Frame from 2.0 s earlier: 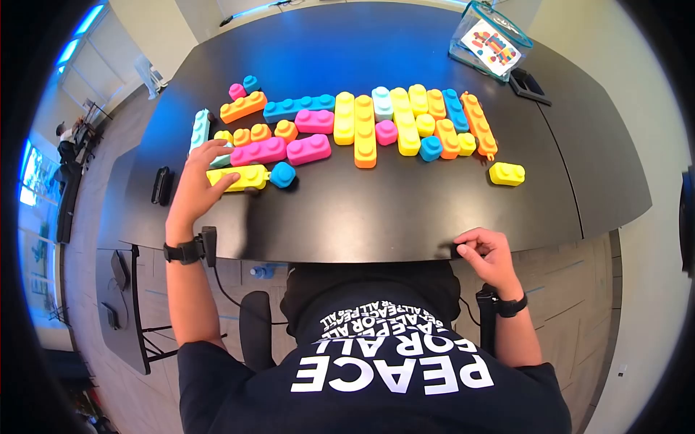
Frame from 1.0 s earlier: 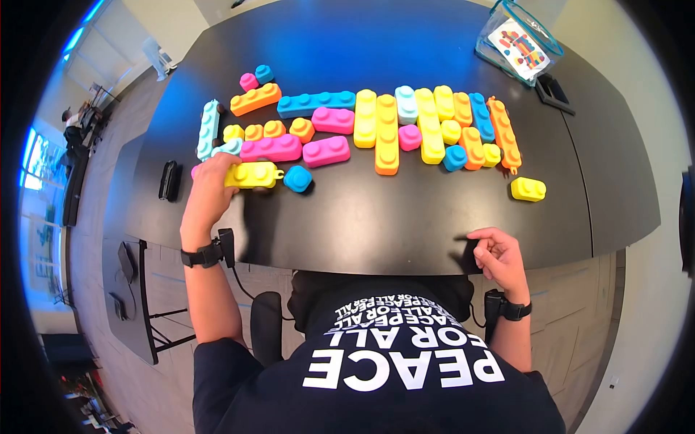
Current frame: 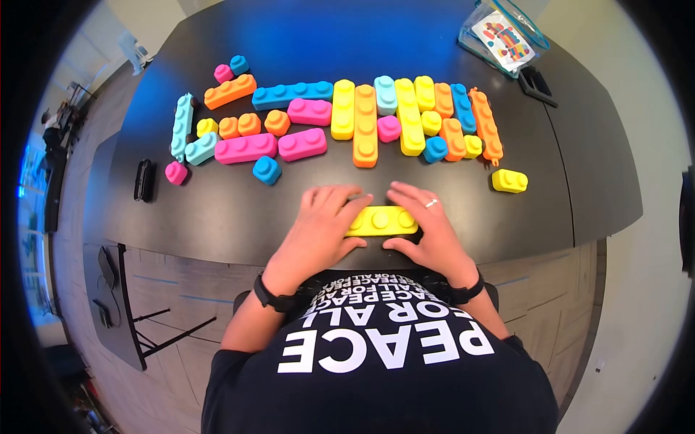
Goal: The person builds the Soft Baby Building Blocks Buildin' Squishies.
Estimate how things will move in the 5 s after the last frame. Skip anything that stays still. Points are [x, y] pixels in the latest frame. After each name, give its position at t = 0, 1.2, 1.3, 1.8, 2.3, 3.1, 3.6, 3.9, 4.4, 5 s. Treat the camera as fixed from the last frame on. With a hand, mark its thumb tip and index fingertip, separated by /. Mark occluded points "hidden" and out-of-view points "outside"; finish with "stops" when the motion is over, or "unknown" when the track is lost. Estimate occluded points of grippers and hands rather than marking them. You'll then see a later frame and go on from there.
pink three-stud block: [245, 149] [245, 149] [245, 149] [245, 149] [248, 147] [388, 219] [382, 218] stops
left hand: [362, 239]/[368, 200] [232, 220]/[219, 223] [238, 202]/[229, 185] [197, 172]/[195, 138] [233, 159]/[240, 131] [364, 242]/[368, 198] [353, 242]/[358, 200] [358, 243]/[358, 201] [359, 237]/[360, 201] [364, 239]/[359, 203]
right hand: [391, 235]/[392, 195] [476, 227]/[484, 226] [461, 226]/[465, 212] [425, 238]/[425, 197] [423, 237]/[423, 199] [404, 241]/[407, 205] [394, 243]/[397, 203] [407, 231]/[399, 199] [406, 223]/[397, 206] [409, 222]/[398, 207]

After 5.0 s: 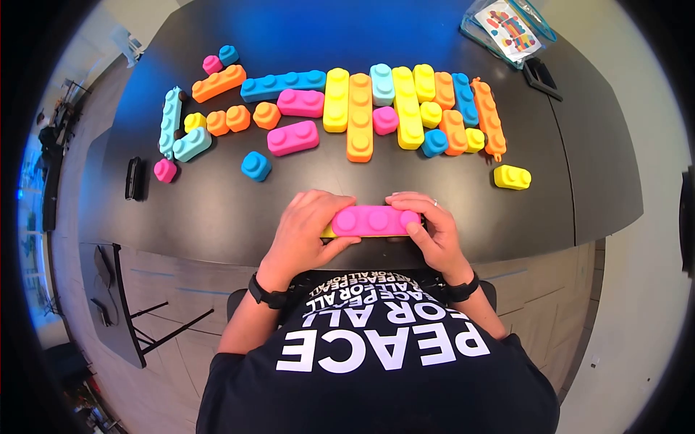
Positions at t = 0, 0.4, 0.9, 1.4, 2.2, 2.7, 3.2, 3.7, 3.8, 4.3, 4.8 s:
pink one-stud block: [165, 169] [165, 169] [165, 169] [163, 168] [318, 221] stops
left hand: [357, 239]/[353, 202] [357, 238]/[351, 201] [166, 168]/[151, 145] [167, 175]/[155, 163] [329, 243]/[330, 197] [336, 242]/[337, 207] [339, 239]/[341, 207] [338, 237]/[340, 209] [336, 240]/[336, 205] [186, 125]/[192, 104] [181, 120]/[189, 105]
right hand: [405, 223]/[393, 206] [391, 241]/[392, 205] [393, 246]/[402, 188] [391, 245]/[400, 192] [392, 241]/[396, 193] [396, 231]/[392, 199] [394, 232]/[393, 200] [387, 242]/[392, 199] [388, 242]/[395, 194] [397, 247]/[400, 189] [394, 247]/[396, 192]

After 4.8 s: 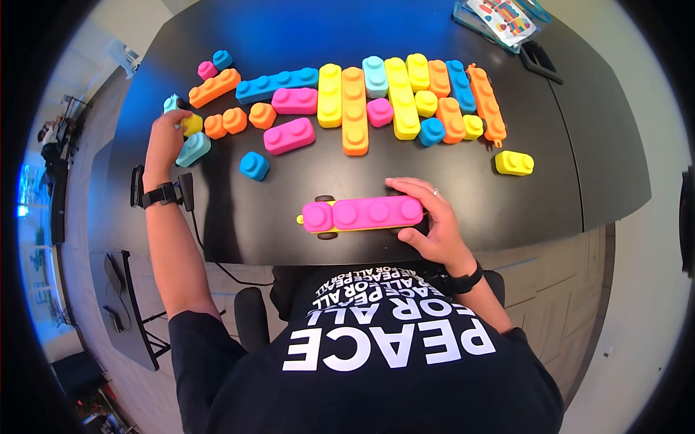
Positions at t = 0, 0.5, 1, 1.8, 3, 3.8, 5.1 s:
pink three-stud block: [378, 213] [378, 213] [377, 212] [379, 212] [378, 212] [370, 225] hidden
yellow one-stud block: [192, 125] [339, 208] [343, 210] [346, 213] [345, 212] [344, 213] [339, 213]
light blue two-stud block: [193, 149] [193, 149] [193, 149] [193, 149] [202, 141] [398, 206] [389, 211]
left hand: [180, 126]/[187, 111] [335, 223]/[352, 194] [351, 235]/[355, 192] [354, 237]/[357, 192] [196, 166]/[179, 137] [358, 238]/[358, 190] [354, 233]/[352, 195]
right hand: [392, 239]/[393, 183] [386, 233]/[390, 186] [387, 230]/[390, 186] [387, 230]/[390, 186] [394, 230]/[405, 178] [398, 228]/[399, 201] [395, 237]/[385, 211]

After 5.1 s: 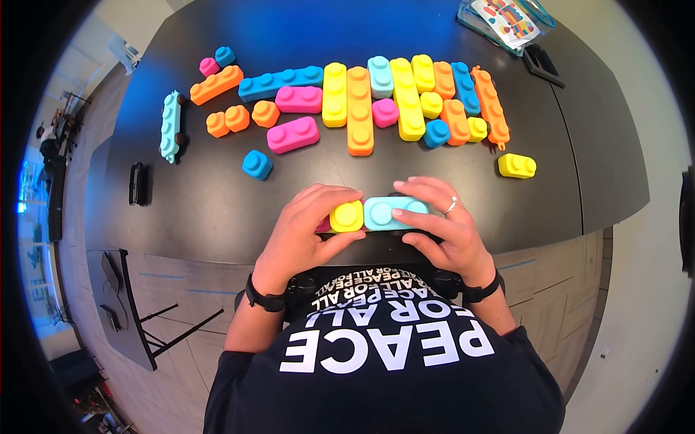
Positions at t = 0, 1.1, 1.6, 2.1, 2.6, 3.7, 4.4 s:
pink one-stud block: [323, 225] [299, 220] [299, 220] [299, 220] [299, 220] hidden hidden
yellow one-stud block: [346, 215] [332, 216] [332, 216] [332, 216] [332, 216] [330, 211] [309, 211]
light blue two-stud block: [395, 213] [380, 213] [380, 213] [380, 213] [380, 213] [382, 207] [359, 215]
orange one-stud block: [237, 118] [237, 118] [233, 108] [400, 224] [402, 212] [400, 212] [378, 207]
orange one-stud block: [217, 124] [217, 124] [213, 118] [244, 144] [317, 203] [362, 209] [339, 207]
left hand: [360, 234]/[359, 196] [239, 136]/[224, 95] [229, 126]/[226, 102] [373, 238]/[395, 195] [330, 223]/[326, 173] [367, 232]/[370, 189] [349, 231]/[349, 188]
right hand: [401, 239]/[393, 213] [410, 240]/[414, 190] [422, 240]/[429, 199] [387, 248]/[393, 202] [395, 236]/[395, 198] [382, 234]/[394, 191] [365, 233]/[368, 183]

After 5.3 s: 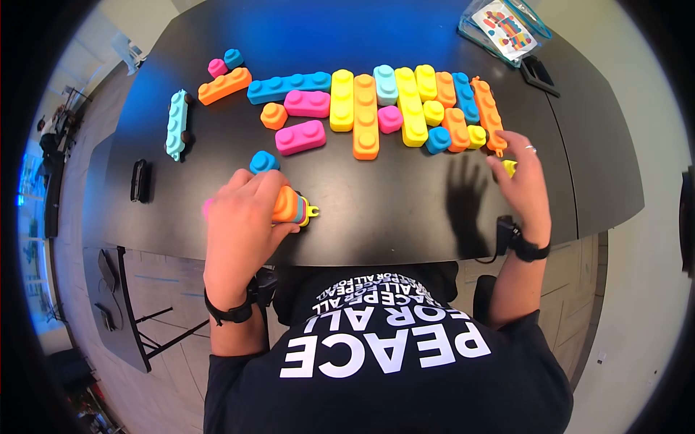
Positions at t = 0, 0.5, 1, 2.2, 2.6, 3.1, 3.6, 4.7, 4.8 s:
yellow wheeled base block: [288, 216] [296, 216] [273, 218] [273, 218] [298, 217] [302, 217] [286, 211] [251, 215] [251, 215]
orange one-stud block: [282, 203] [294, 204] [289, 200] [289, 200] [297, 206] [294, 207] [275, 200] [267, 195] [267, 195]
light blue wheeled base block: [177, 124] [177, 124] [177, 124] [399, 240] [418, 207] [384, 208] [367, 198] stops
left hand: [291, 227]/[282, 191] [299, 225]/[293, 188] [206, 146]/[175, 105] [357, 265]/[388, 218] [305, 235]/[314, 173] [294, 225]/[308, 180] [277, 218]/[287, 177] [333, 256]/[337, 215] [333, 256]/[337, 215]
right hand: [490, 158]/[498, 132] [473, 135]/[474, 112] [426, 215]/[426, 183] [405, 262]/[403, 212] [423, 228]/[424, 194] [393, 226]/[387, 192] [387, 215]/[384, 180] [366, 152]/[375, 134] [374, 145]/[381, 125]

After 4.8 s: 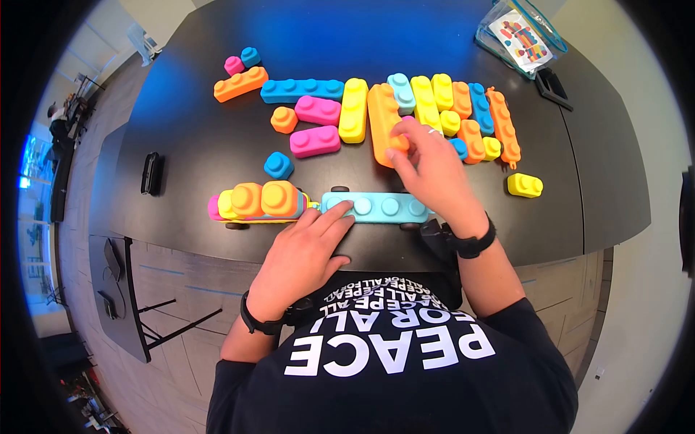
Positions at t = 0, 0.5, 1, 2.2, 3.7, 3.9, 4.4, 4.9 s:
orange four-stud block: [387, 124] [408, 133] [378, 201] [381, 203] [371, 203] stops
yellow three-stud block: [353, 111] [353, 111] [353, 111] [353, 111] [357, 112] [364, 120] [397, 137] [393, 193]
left hand: [342, 261]/[349, 221] [349, 263]/[355, 220] [335, 234]/[336, 216] [348, 229]/[349, 206] [357, 257]/[367, 211] [356, 257]/[367, 212] [359, 260]/[370, 211] [360, 260]/[356, 189]
right hand: [390, 154]/[397, 134] [451, 189]/[450, 163] [436, 220]/[419, 204] [418, 223]/[424, 190] [362, 155]/[353, 123] [370, 145]/[372, 127] [435, 167]/[429, 139] [431, 211]/[418, 183]

